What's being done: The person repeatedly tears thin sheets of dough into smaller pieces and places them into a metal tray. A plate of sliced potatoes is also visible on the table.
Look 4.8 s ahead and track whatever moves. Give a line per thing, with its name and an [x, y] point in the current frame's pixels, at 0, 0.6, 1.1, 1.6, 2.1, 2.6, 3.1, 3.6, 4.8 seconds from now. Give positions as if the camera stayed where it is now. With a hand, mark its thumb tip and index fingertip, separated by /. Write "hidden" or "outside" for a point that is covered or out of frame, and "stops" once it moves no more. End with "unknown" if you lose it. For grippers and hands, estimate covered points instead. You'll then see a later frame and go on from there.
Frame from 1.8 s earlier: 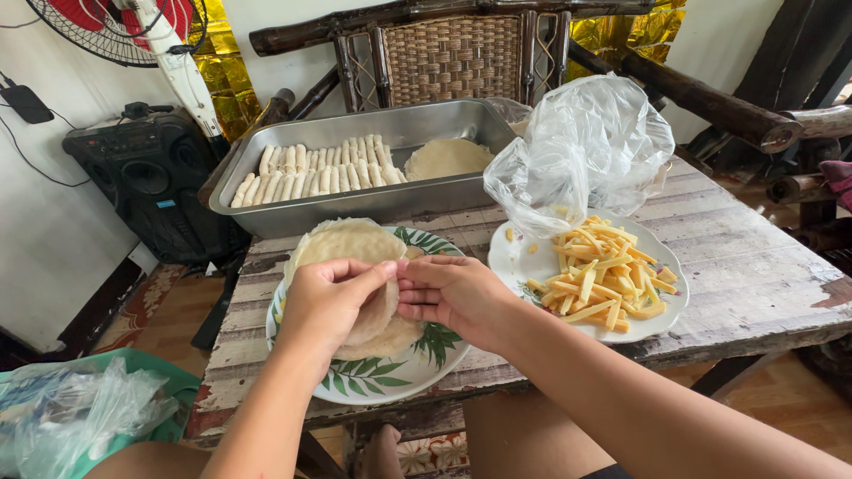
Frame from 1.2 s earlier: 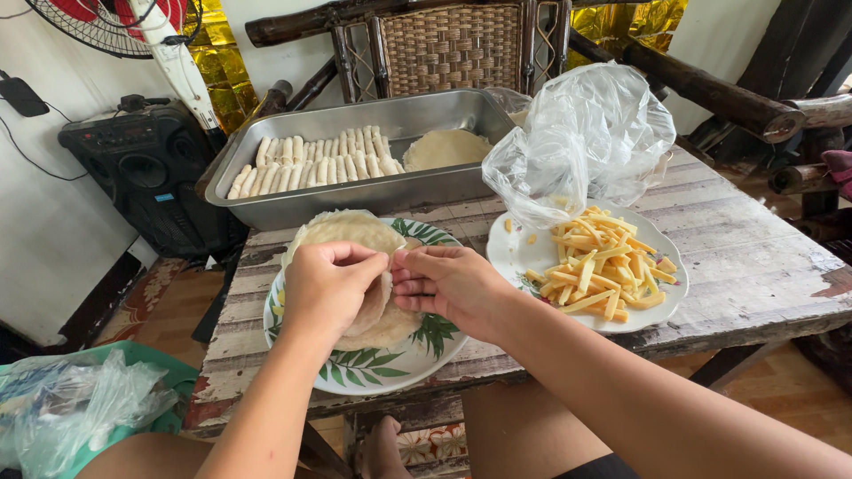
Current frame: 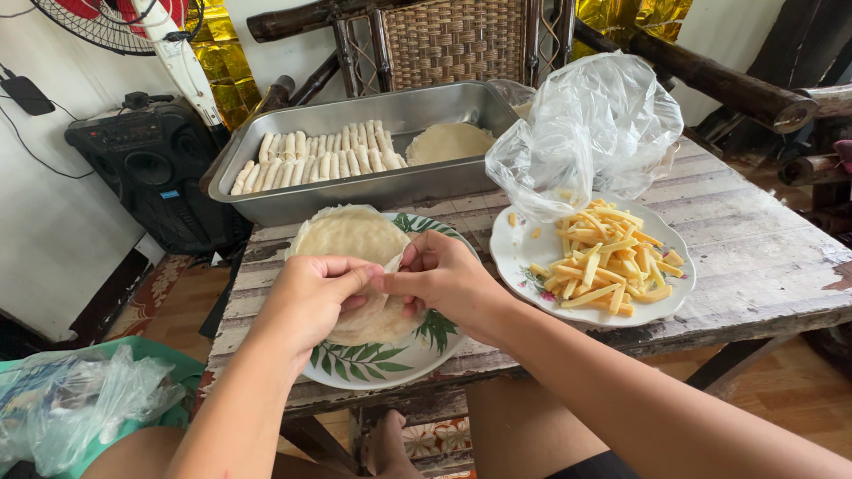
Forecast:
left hand: [371, 272]/[384, 276] [383, 287]/[382, 287] [367, 281]/[380, 281] [366, 278]/[378, 280] [383, 291]/[381, 288] [367, 276]/[375, 282] [371, 279]/[375, 280] [371, 277]/[379, 282] [367, 272]/[361, 272]
right hand: [382, 282]/[403, 269] [394, 267]/[390, 278] [382, 278]/[397, 281] [385, 281]/[394, 280] [389, 278]/[390, 279] [389, 271]/[384, 279] [389, 266]/[381, 278] [387, 265]/[392, 282] [393, 273]/[387, 281]

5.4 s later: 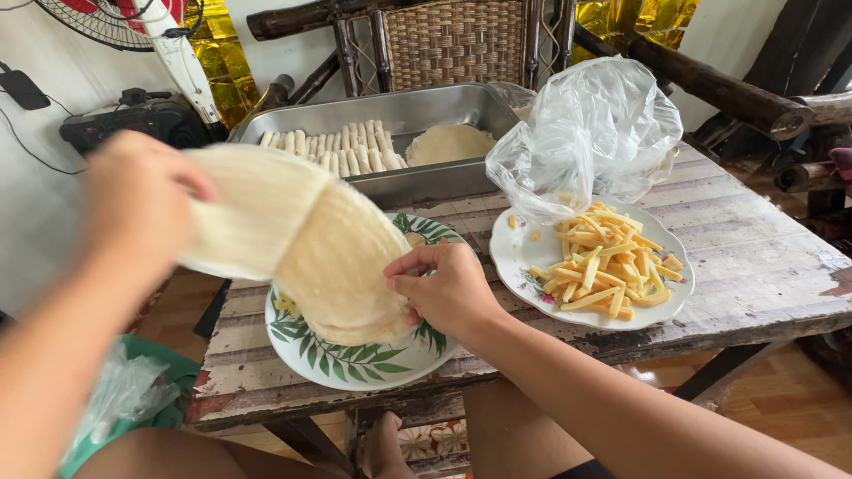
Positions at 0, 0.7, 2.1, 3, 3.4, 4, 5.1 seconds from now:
thin round dough sheet: [253, 213] [301, 274] [350, 260] stops
left hand: [162, 186]/[196, 201] [366, 274]/[371, 272] [408, 284]/[382, 281] [402, 284]/[387, 279] [381, 278]/[385, 281] [376, 278]/[387, 285] [371, 275]/[385, 280]
right hand: [392, 283]/[391, 282] [397, 265]/[393, 282] [409, 257]/[397, 269] [417, 261]/[405, 251] [411, 265]/[401, 257] [399, 271]/[398, 269] [399, 271]/[396, 273]

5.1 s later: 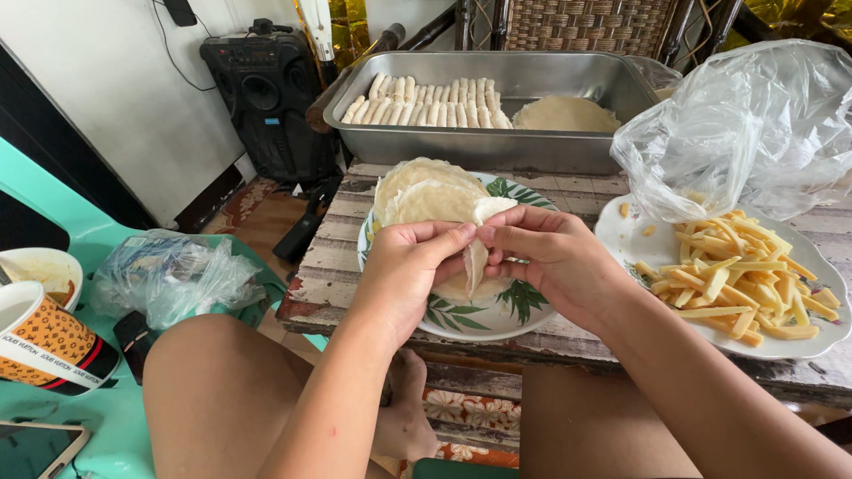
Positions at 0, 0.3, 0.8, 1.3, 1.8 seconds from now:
left hand: [466, 226]/[477, 235] [467, 230]/[477, 235] [473, 231]/[480, 240] [467, 221]/[485, 234] [491, 240]/[477, 235]
right hand: [494, 229]/[488, 231] [490, 228]/[487, 233] [492, 237]/[489, 237] [492, 224]/[489, 235] [496, 204]/[486, 216]

